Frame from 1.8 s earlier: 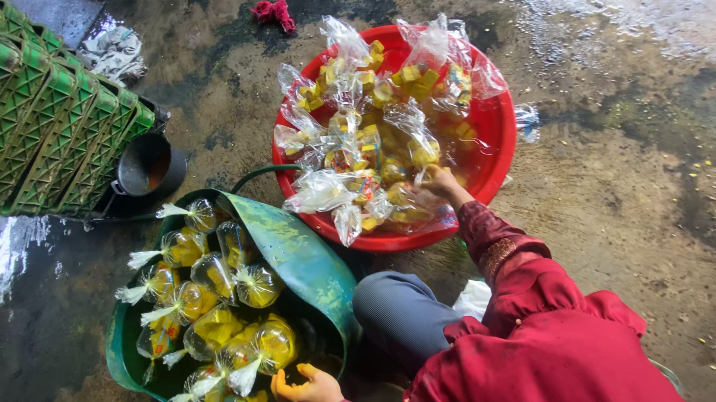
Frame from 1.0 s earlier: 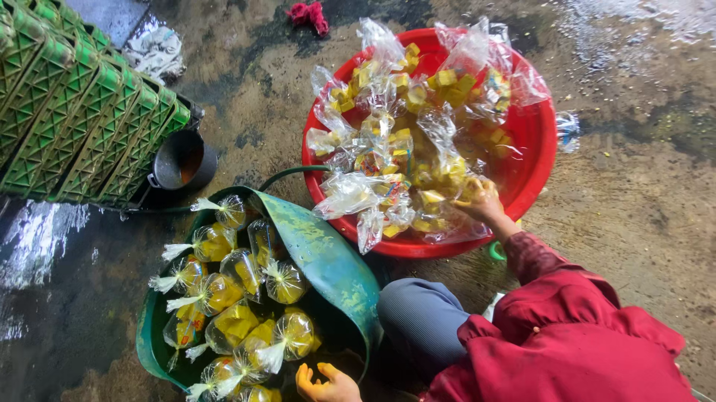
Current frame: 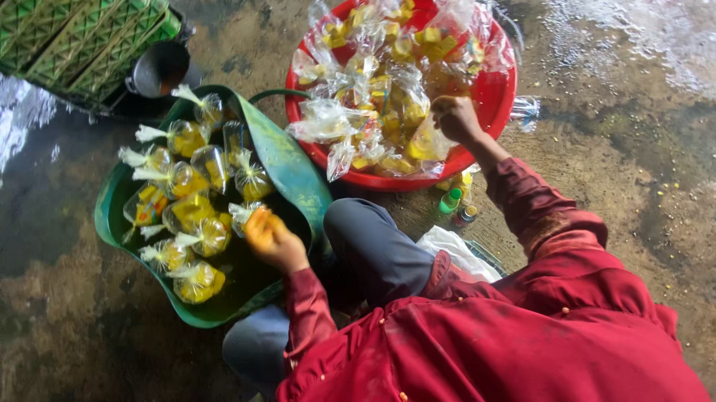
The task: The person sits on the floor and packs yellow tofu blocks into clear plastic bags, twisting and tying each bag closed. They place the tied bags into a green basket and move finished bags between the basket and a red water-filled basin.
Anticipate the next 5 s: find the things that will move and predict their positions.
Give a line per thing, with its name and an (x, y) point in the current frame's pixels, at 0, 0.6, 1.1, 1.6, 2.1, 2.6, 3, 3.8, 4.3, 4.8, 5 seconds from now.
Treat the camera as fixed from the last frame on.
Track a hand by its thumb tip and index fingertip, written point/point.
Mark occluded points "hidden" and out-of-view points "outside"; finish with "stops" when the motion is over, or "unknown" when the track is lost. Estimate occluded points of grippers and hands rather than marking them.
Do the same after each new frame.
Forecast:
clear plastic bag of yellow tofu: (428, 140) (419, 120) (446, 151) (460, 156) (538, 128) (547, 127) (499, 109) (258, 228) (279, 233) (272, 234) (267, 236)
left hand: (273, 217)/(264, 212) (438, 136)/(455, 130) (410, 149)/(430, 136) (414, 138)/(453, 133) (503, 94)/(516, 95) (471, 115)/(460, 109) (382, 113)/(384, 108) (249, 201)/(261, 182) (275, 243)/(275, 246) (242, 231)/(245, 231) (237, 234)/(236, 231)
right hand: (435, 108)/(429, 110) (500, 48)/(484, 53) (589, 142)/(577, 142) (552, 170)/(552, 164) (580, 123)/(538, 106) (579, 115)/(542, 107) (543, 77)/(491, 76) (259, 162)/(254, 165) (272, 233)/(269, 238) (269, 215)/(257, 216) (253, 206)/(238, 205)

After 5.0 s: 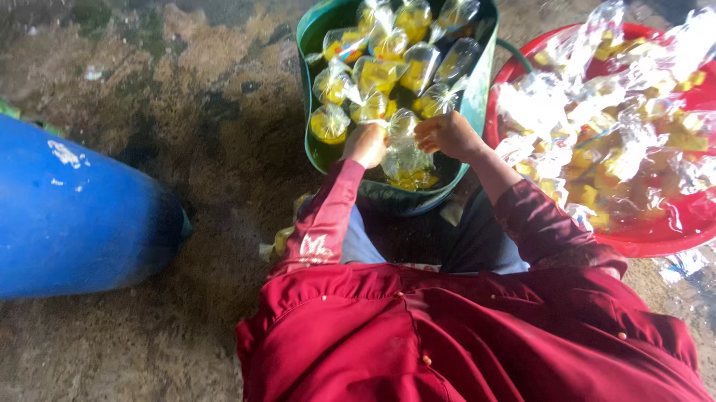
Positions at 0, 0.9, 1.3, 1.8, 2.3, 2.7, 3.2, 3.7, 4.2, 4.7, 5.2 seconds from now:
clear plastic bag of yellow tofu: (407, 165) (418, 164) (416, 154) (429, 124) (479, 172) (415, 152) (413, 164) (411, 172) (412, 163) (413, 169) (409, 168)
left hand: (382, 142)/(383, 139) (434, 149)/(432, 124) (427, 135)/(426, 124) (453, 107)/(452, 108) (497, 86)/(504, 90) (413, 111)/(417, 105) (409, 128)/(403, 120) (406, 150)/(403, 149) (411, 151)/(410, 141) (410, 154)/(409, 143) (400, 155)/(401, 144)
right hand: (423, 135)/(412, 123) (406, 140)/(397, 124) (449, 135)/(448, 135) (483, 127)/(485, 143) (477, 130)/(483, 114) (450, 133)/(433, 118) (408, 143)/(410, 141) (407, 159)/(404, 151) (414, 158)/(409, 155) (414, 159)/(417, 159) (414, 160)/(412, 177)

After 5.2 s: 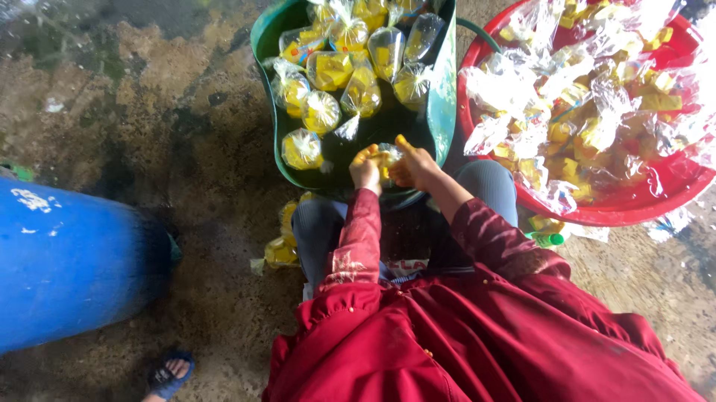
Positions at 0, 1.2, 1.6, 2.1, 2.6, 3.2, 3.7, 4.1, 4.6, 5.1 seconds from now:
clear plastic bag of yellow tofu: (387, 162) (378, 175) (367, 181) (360, 177) (359, 174) (358, 169) (357, 167) (360, 163) (365, 152) (369, 140)
clear plastic bag of yellow tofu: hidden hidden (510, 165) (532, 149) (510, 165) (514, 157) (522, 172) (524, 170) hidden hidden
left hand: (376, 150)/(376, 139) (375, 165)/(372, 153) (358, 173)/(344, 163) (355, 175)/(340, 167) (355, 174)/(339, 167) (359, 173)/(343, 167) (358, 174)/(346, 170) (360, 174)/(349, 169) (364, 159)/(356, 156) (365, 148)/(355, 143)
right hand: (391, 153)/(392, 170) (447, 132)/(439, 132) (503, 156)/(516, 140) (562, 122)/(572, 127) (505, 148)/(512, 139) (548, 130)/(553, 135) (559, 177)/(557, 167) (541, 183)/(558, 160) (488, 148)/(498, 142) (488, 148)/(507, 138)

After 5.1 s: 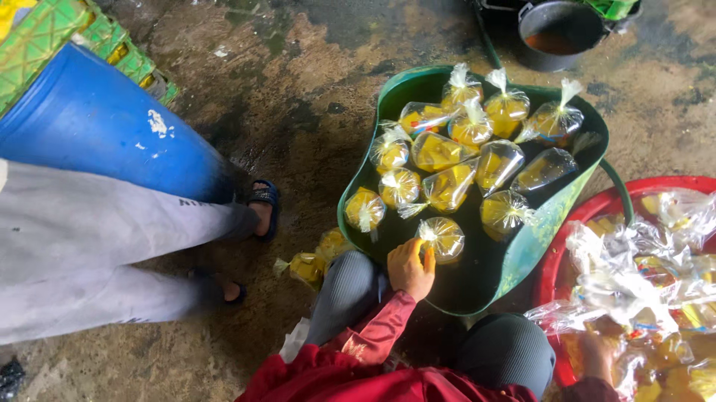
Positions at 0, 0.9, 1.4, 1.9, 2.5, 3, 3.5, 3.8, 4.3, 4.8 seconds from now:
clear plastic bag of yellow tofu: (441, 239) (449, 251) (467, 274) stops
clear plastic bag of yellow tofu: hidden (622, 388) outside outside outside outside outside (604, 400) (586, 361) (597, 374)
left hand: (430, 250)/(424, 240) (429, 257)/(424, 244) outside outside outside (602, 400)/outside (588, 381)/outside (588, 354)/(605, 363) (565, 343)/(551, 326) outside
right hand: (565, 313)/(595, 315) (670, 397)/(676, 394) outside outside outside outside outside outside (559, 370)/(593, 375) outside

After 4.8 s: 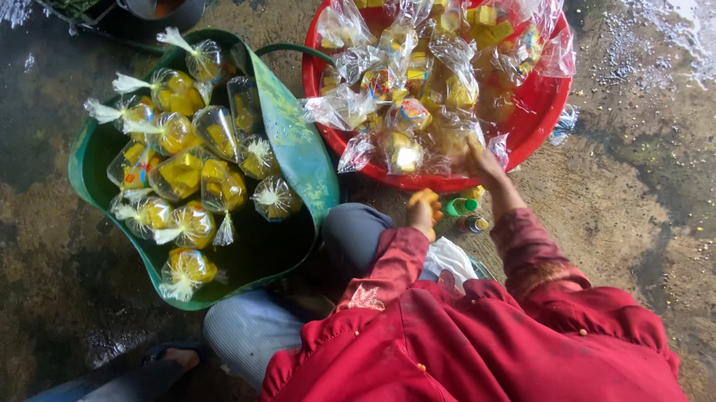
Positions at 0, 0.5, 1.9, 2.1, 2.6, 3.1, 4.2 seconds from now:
clear plastic bag of yellow tofu: (452, 143) (425, 146) (447, 174) (450, 171) (475, 149) (504, 119) (253, 202)
left hand: (434, 192)/(432, 188) (441, 194)/(446, 188) (416, 162)/(447, 152) (420, 159)/(453, 150) (459, 126)/(484, 128) (409, 116)/(412, 101) (229, 191)/(245, 176)
right hand: (457, 138)/(451, 156) (428, 124)/(427, 121) (582, 200)/(573, 194) (582, 199)/(574, 195) (528, 158)/(520, 136) (519, 128)/(510, 104) (231, 158)/(232, 149)

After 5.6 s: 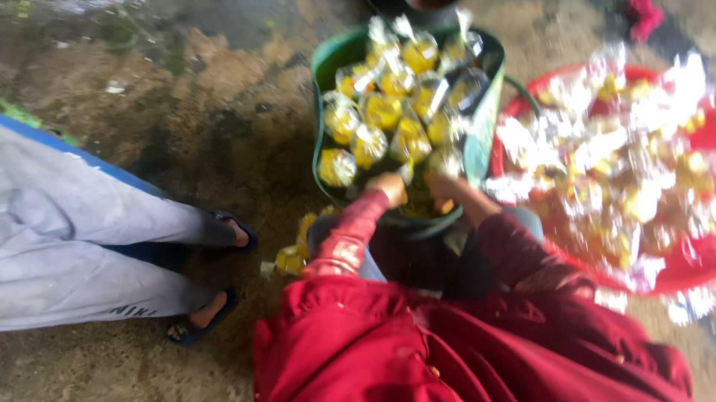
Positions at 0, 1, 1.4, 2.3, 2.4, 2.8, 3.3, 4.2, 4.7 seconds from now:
clear plastic bag of yellow tofu: (418, 199) (428, 194) (423, 186) (461, 111) (556, 136) (468, 206) (423, 180) (415, 194) (415, 191)
left hand: (400, 188)/(400, 181) (442, 174)/(435, 137) (437, 162)/(437, 147) (505, 128)/(503, 128) (533, 144)/(539, 131) (476, 139)/(487, 137) (425, 142)/(421, 141) (412, 176)/(410, 170) (416, 174)/(413, 169)
right hand: (426, 189)/(423, 190) (404, 159)/(405, 153) (441, 156)/(431, 150) (496, 173)/(493, 186) (493, 173)/(488, 180) (490, 153)/(487, 139) (428, 152)/(431, 150) (412, 180)/(409, 171) (417, 181)/(418, 180)

